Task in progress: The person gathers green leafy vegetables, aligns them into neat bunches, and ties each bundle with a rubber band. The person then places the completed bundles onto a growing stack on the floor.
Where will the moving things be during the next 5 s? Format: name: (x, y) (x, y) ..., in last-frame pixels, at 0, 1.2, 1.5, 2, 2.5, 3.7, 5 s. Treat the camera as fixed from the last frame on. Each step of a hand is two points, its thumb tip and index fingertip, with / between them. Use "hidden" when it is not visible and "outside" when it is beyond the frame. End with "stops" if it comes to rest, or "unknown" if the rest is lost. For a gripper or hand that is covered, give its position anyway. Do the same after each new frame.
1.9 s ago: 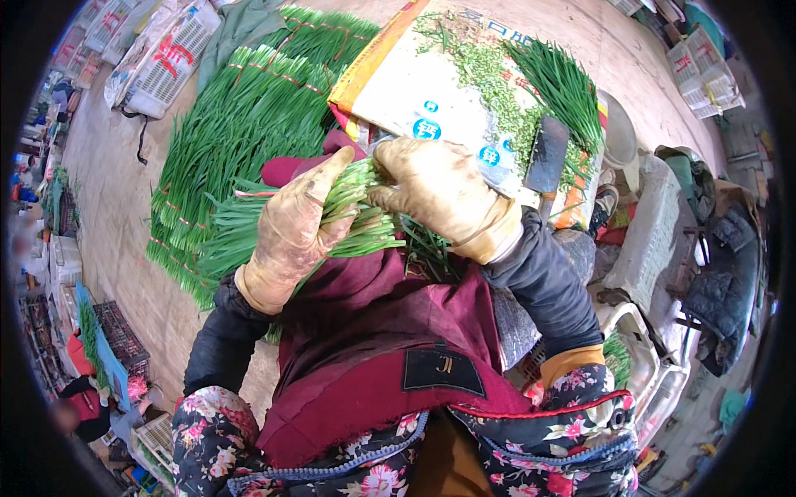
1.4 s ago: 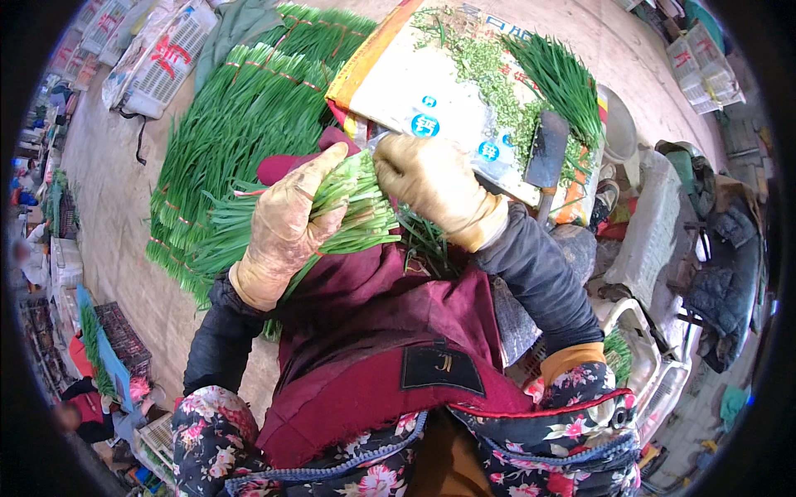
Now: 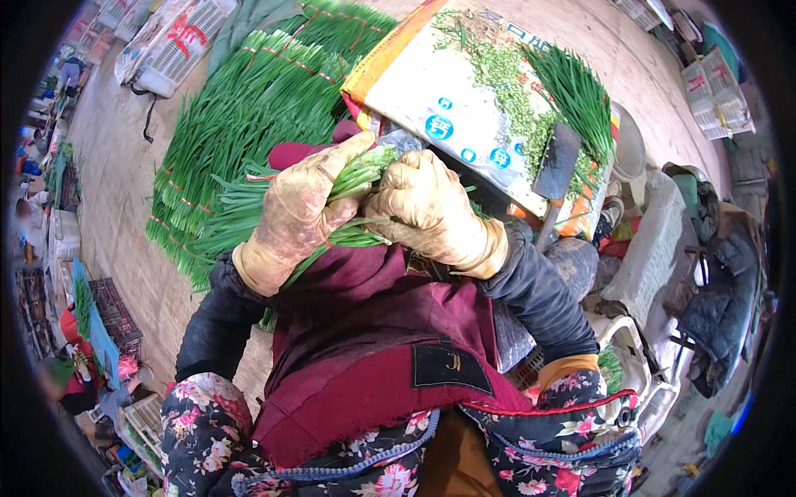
banded bunch of green chives: (308, 203) (322, 204) (320, 203) (323, 204) (324, 201) (321, 209) (326, 208)
left hand: (359, 196)/(369, 136) (356, 177)/(357, 127) (351, 175)/(353, 129) (357, 186)/(358, 136) (362, 187)/(360, 137) (388, 213)/(381, 159) (369, 207)/(368, 157)
right hand: (378, 215)/(384, 213) (407, 211)/(397, 187) (410, 208)/(392, 188) (406, 208)/(394, 194) (386, 201)/(395, 191) (395, 229)/(401, 217) (388, 222)/(381, 212)

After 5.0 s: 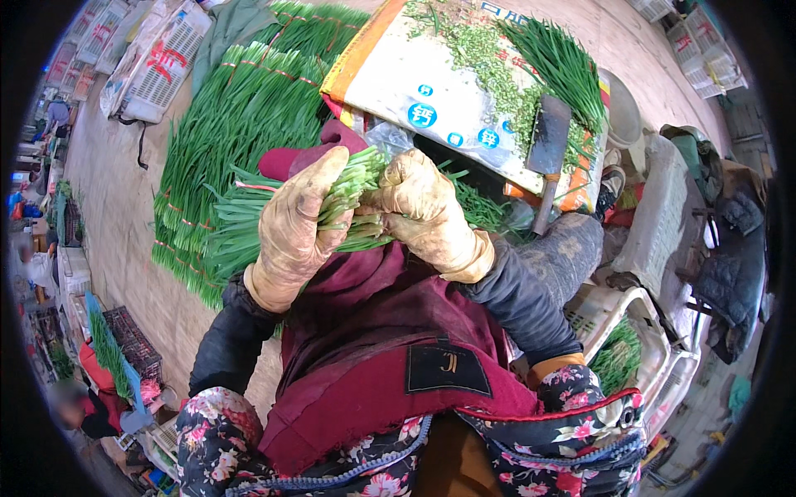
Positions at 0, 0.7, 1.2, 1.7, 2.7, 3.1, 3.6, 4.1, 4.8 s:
banded bunch of green chives: (306, 214) (313, 209) (310, 216) (312, 218) (321, 205) (314, 209) (299, 225) (298, 226) (311, 220)
left hand: (350, 206)/(341, 157) (343, 204)/(327, 148) (368, 209)/(347, 149) (375, 214)/(357, 160) (331, 188)/(316, 141) (324, 184)/(316, 131) (347, 197)/(326, 141) (349, 226)/(324, 143) (356, 239)/(314, 152)
right hand: (373, 219)/(363, 210) (603, 193)/(550, 218) (420, 224)/(408, 214) (377, 233)/(379, 230) (422, 231)/(412, 220) (371, 234)/(374, 212) (367, 242)/(384, 237) (361, 228)/(383, 230) (414, 211)/(416, 206)

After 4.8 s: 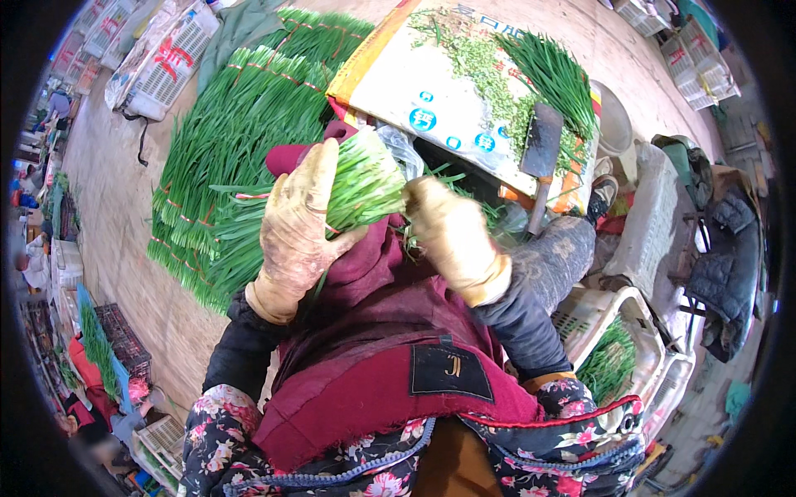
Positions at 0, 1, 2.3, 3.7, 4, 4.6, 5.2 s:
banded bunch of green chives: (318, 205) (328, 190) (323, 192) (323, 190) (322, 189) (319, 191) (297, 229)
left hand: (360, 228)/(327, 138) (352, 222)/(323, 129) (351, 222)/(315, 131) (341, 222)/(311, 128) (340, 222)/(313, 126) (337, 224)/(313, 130) (303, 257)/(295, 188)
right hand: (416, 201)/(418, 197) (437, 108)/(427, 90) (363, 195)/(373, 184) (393, 182)/(389, 162) (382, 176)/(387, 160) (411, 151)/(398, 134) (409, 193)/(371, 181)

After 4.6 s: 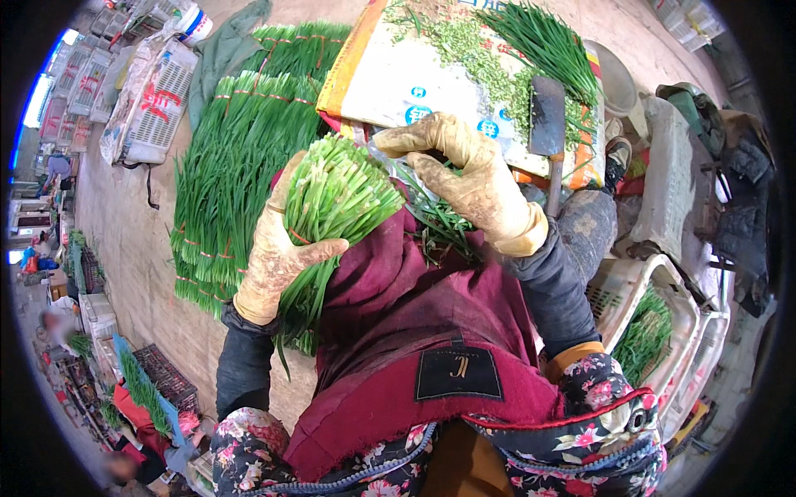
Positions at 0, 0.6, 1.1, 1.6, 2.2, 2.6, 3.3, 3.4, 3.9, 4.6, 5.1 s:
banded bunch of green chives: (326, 220) (313, 258) (315, 253) (316, 254) (324, 254) (331, 256) (333, 251) (331, 249) (332, 239) (342, 241) (348, 241)
left hand: (349, 252)/(309, 157) (324, 285)/(304, 216) (316, 271)/(304, 209) (324, 277)/(306, 210) (331, 277)/(311, 210) (353, 288)/(313, 206) (339, 274)/(282, 212) (343, 268)/(287, 209) (353, 245)/(305, 183) (360, 240)/(323, 192) (360, 240)/(316, 192)
right hand: (411, 166)/(394, 150) (413, 218)/(373, 209) (410, 184)/(408, 185) (372, 233)/(358, 216) (398, 177)/(383, 188) (384, 234)/(394, 222) (393, 231)/(390, 223) (386, 241)/(384, 228) (388, 243)/(382, 227) (388, 231)/(390, 225) (417, 214)/(410, 222)

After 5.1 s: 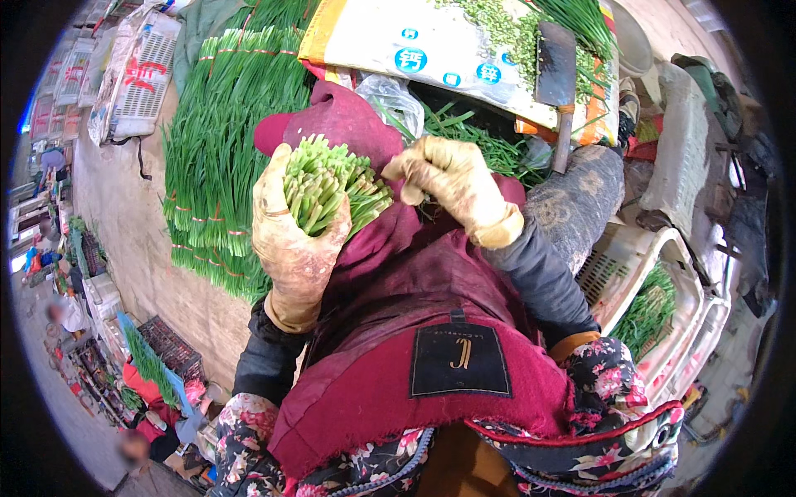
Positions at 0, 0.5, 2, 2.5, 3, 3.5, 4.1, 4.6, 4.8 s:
left hand: (338, 197)/(284, 147) (349, 207)/(302, 154) (338, 205)/(273, 153) (338, 203)/(272, 153) unknown
right hand: (402, 165)/(395, 175) (368, 195)/(384, 180) (435, 151)/(436, 146) (397, 195)/(388, 185) (369, 204)/(375, 187) (401, 179)/(398, 184) (370, 205)/(376, 190) (390, 167)/(384, 175) (379, 172)/(370, 169)

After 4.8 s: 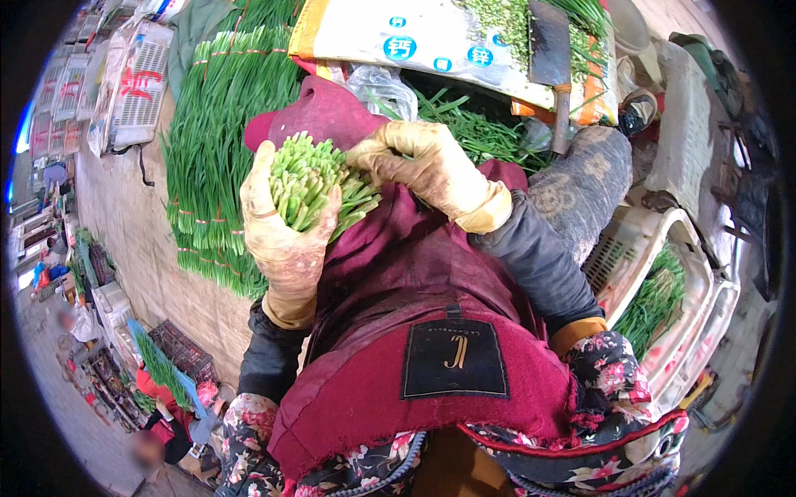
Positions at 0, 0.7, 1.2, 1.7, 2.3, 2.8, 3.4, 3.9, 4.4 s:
banded bunch of green chives: (311, 195) (307, 200) (308, 198) (312, 196) (314, 196) (308, 207) (314, 213) (324, 214) (323, 222)
left hand: (330, 189)/(265, 144) (326, 191)/(269, 159) (330, 189)/(270, 153) (327, 189)/(262, 151) (330, 188)/(265, 151) (344, 201)/(284, 160) (348, 219)/(290, 160) (350, 253)/(302, 155) (355, 268)/(300, 164)
right hand: (366, 161)/(358, 159) (346, 193)/(336, 170) (356, 178)/(355, 169) (404, 193)/(392, 184) (400, 176)/(395, 174) (368, 180)/(365, 167) (371, 178)/(373, 170) (419, 179)/(419, 184) (455, 145)/(452, 132)

